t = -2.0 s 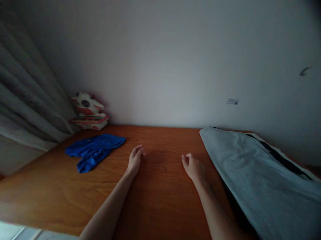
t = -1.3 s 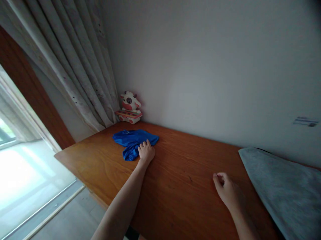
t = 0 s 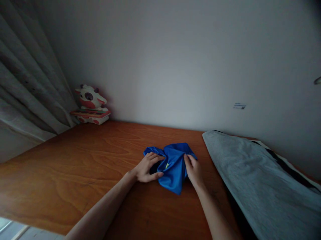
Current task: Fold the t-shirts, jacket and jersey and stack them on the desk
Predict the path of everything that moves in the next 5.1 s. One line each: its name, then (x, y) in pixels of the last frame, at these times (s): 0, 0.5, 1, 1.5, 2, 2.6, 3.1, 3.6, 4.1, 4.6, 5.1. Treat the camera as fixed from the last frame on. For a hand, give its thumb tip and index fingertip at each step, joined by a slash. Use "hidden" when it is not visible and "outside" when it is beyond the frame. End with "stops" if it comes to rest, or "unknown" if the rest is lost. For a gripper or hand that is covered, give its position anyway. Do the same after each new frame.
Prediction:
blue marathon t-shirt: (173, 165) (169, 161) (176, 173) (166, 159) (160, 160) (161, 168) (164, 173) (166, 175) (170, 183) (172, 179) (170, 176)
left hand: (162, 176)/(167, 159) (156, 151)/(157, 157) (168, 176)/(167, 163) (135, 138)/(136, 141) (126, 141)/(123, 136) (141, 166)/(154, 159) (138, 158)/(148, 152) (141, 153)/(137, 148) (149, 169)/(155, 169) (145, 151)/(144, 150) (156, 176)/(156, 156)
right hand: (184, 155)/(181, 159) (169, 177)/(173, 160) (189, 154)/(195, 148) (206, 154)/(205, 154) (191, 157)/(192, 151) (176, 160)/(179, 169) (176, 153)/(176, 157) (209, 147)/(207, 155) (175, 169)/(176, 161) (202, 151)/(202, 154) (192, 159)/(195, 161)

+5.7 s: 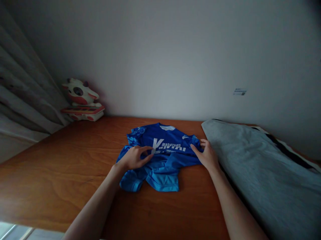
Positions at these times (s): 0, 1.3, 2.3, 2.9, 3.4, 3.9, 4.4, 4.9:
blue marathon t-shirt: (160, 157) (157, 171) (155, 175) (156, 173) (156, 172) (155, 173) (153, 174) (160, 180)
left hand: (151, 157)/(153, 152) (136, 146)/(136, 144) (145, 152)/(146, 148) (137, 151)/(144, 143) (134, 141)/(139, 141) (141, 141)/(138, 149) (137, 142)/(135, 151) (145, 154)/(151, 153)
right hand: (193, 144)/(198, 144) (194, 145)/(192, 145) (187, 162)/(186, 153) (187, 153)/(187, 143) (185, 152)/(180, 136) (178, 152)/(169, 140) (182, 156)/(175, 150) (193, 161)/(190, 156)

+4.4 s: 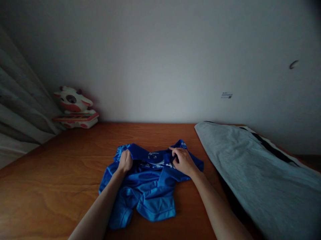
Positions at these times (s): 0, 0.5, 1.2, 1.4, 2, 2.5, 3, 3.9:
blue marathon t-shirt: (149, 179) (156, 184) (155, 190) (159, 176) (157, 172) stops
left hand: (133, 147)/(130, 157) (141, 158)/(147, 158) (133, 164)/(134, 167) (144, 131)/(143, 125) unknown
right hand: (177, 159)/(170, 153) (188, 163)/(184, 158) (200, 166)/(203, 167) (185, 135)/(190, 129) (181, 148)/(182, 143) (202, 130)/(203, 128) (195, 134)/(199, 130) (198, 142)/(198, 136)

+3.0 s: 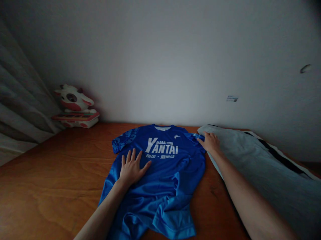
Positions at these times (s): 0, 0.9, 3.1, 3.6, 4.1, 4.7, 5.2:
blue marathon t-shirt: (158, 177) (159, 178) (162, 203) (162, 189) (160, 198) (160, 188) (157, 190)
right hand: (199, 139)/(202, 134) (202, 147)/(202, 140) outside (219, 211)/(215, 193) (208, 216)/(207, 214) (154, 170)/(152, 173) (159, 164)/(159, 164)

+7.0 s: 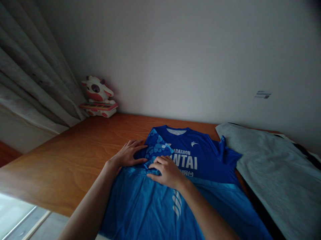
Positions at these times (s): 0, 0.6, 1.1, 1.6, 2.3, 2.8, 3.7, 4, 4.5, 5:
left hand: (145, 160)/(148, 146) (145, 163)/(148, 146) (146, 153)/(148, 149) (163, 143)/(162, 136) (165, 143)/(161, 136) (168, 145)/(162, 137) (169, 146)/(163, 138) (169, 146)/(163, 138) (170, 145)/(167, 137) (191, 150)/(189, 151)
right hand: (147, 177)/(148, 169) (149, 170)/(148, 166) (165, 156)/(165, 152) (165, 157)/(166, 152) (172, 149)/(172, 147) (192, 143)/(191, 145) (234, 146)/(230, 148) (235, 145)/(232, 145) (212, 168)/(209, 164) (210, 170)/(213, 169)

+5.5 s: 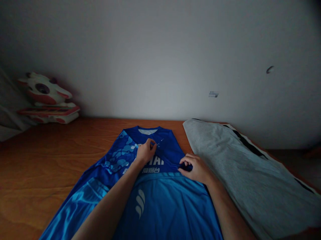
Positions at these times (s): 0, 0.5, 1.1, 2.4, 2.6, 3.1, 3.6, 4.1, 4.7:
blue marathon t-shirt: (143, 180) (143, 180) (143, 181) (141, 192) (140, 195) (138, 199) (144, 183) (147, 169) (147, 164)
left hand: (155, 145)/(155, 144) (164, 156)/(167, 149) (165, 157)/(165, 147) (77, 206)/(84, 197) (74, 211)/(88, 192) (80, 161)/(77, 161) (103, 148)/(101, 145) (109, 134)/(112, 128) (126, 151)/(125, 141)
right hand: (180, 168)/(180, 166) (179, 162)/(179, 160) (175, 168)/(179, 162) (197, 190)/(195, 178) (202, 199)/(197, 191) (204, 167)/(199, 166) (191, 152)/(189, 151) (189, 139)/(185, 132) (173, 148)/(174, 141)

